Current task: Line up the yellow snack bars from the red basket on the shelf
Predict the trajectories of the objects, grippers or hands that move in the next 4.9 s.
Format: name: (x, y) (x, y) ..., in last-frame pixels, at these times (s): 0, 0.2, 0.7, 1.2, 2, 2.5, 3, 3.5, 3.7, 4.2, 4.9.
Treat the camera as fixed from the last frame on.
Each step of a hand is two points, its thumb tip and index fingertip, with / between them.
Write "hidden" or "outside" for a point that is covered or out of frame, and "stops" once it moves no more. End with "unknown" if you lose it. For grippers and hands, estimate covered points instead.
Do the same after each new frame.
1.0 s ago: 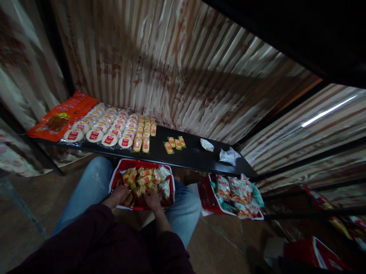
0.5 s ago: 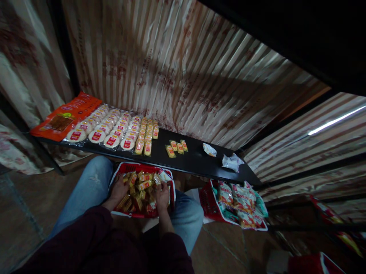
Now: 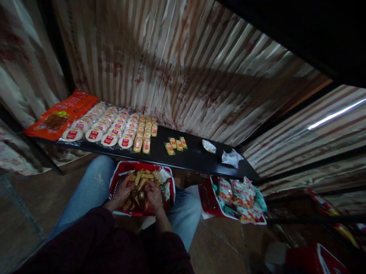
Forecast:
yellow snack bar with red label: hidden hidden (127, 179) (135, 190) (140, 189) (138, 187) (141, 186) (138, 186) (137, 183) (136, 182) (138, 180)
left hand: (134, 184)/(135, 174) (130, 181)/(133, 173) (125, 179)/(125, 173) (132, 186)/(130, 183) (135, 192)/(135, 185) (135, 190)/(132, 189) (136, 190)/(136, 189) (137, 190)/(137, 186) (137, 190)/(137, 185) (132, 186)/(135, 188) (137, 186)/(135, 182)
right hand: (147, 186)/(145, 181) (147, 185)/(145, 183) (145, 187)/(144, 185) (139, 192)/(140, 186) (150, 186)/(149, 182) (146, 187)/(146, 184) (144, 187)/(144, 184) stops

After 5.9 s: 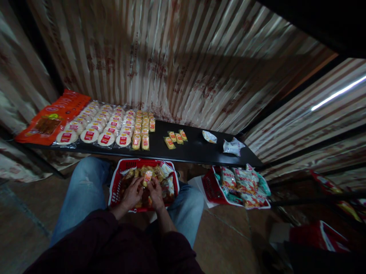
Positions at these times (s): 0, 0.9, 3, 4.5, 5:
yellow snack bar with red label: (148, 178) (157, 158) hidden (152, 131) (152, 131)
left hand: (141, 188)/(145, 178) (152, 168)/(156, 159) unknown

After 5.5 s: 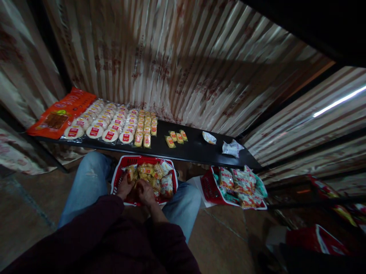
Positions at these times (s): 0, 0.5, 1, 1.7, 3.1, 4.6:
yellow snack bar with red label: (131, 176) (141, 179) (142, 180) (137, 179) (139, 181) (155, 168)
left hand: (132, 182)/(129, 174) (139, 186)/(139, 175) (141, 187)/(141, 176) (137, 183)/(136, 175) (138, 186)/(140, 180) (149, 175)/(152, 169)
right hand: (141, 190)/(137, 181) (143, 183)/(142, 176) (145, 182)/(143, 176) (143, 183)/(142, 179) (143, 184)/(142, 180) (156, 173)/(156, 167)

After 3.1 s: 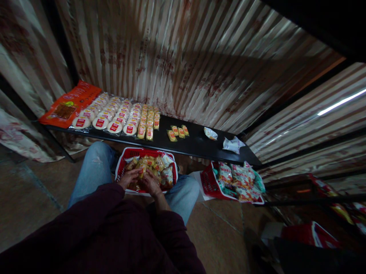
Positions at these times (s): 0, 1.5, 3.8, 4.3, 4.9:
yellow snack bar with red label: (142, 171) (156, 159) (159, 125) stops
left hand: (140, 174)/(143, 170) (151, 165)/(154, 159) (168, 132)/(169, 125) (167, 131)/(168, 126) (171, 131)/(172, 125)
right hand: (145, 174)/(144, 170) (157, 164)/(158, 159) unknown

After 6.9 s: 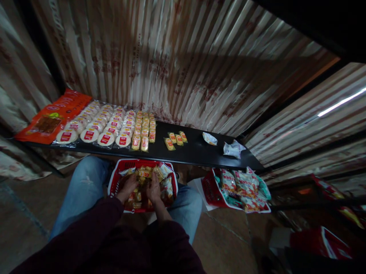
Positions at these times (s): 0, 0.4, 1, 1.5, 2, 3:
yellow snack bar with red label: hidden (143, 174) (142, 182) (139, 183) (135, 181) (138, 188)
left hand: (138, 183)/(139, 174) (141, 181)/(140, 172) (142, 186)/(143, 177) (140, 189)/(140, 179) (136, 185)/(135, 181) (134, 189)/(137, 181)
right hand: (150, 185)/(152, 172) (149, 181)/(150, 174) (146, 185)/(146, 179) (143, 188)/(143, 181) (141, 189)/(139, 183) (140, 189)/(139, 186)

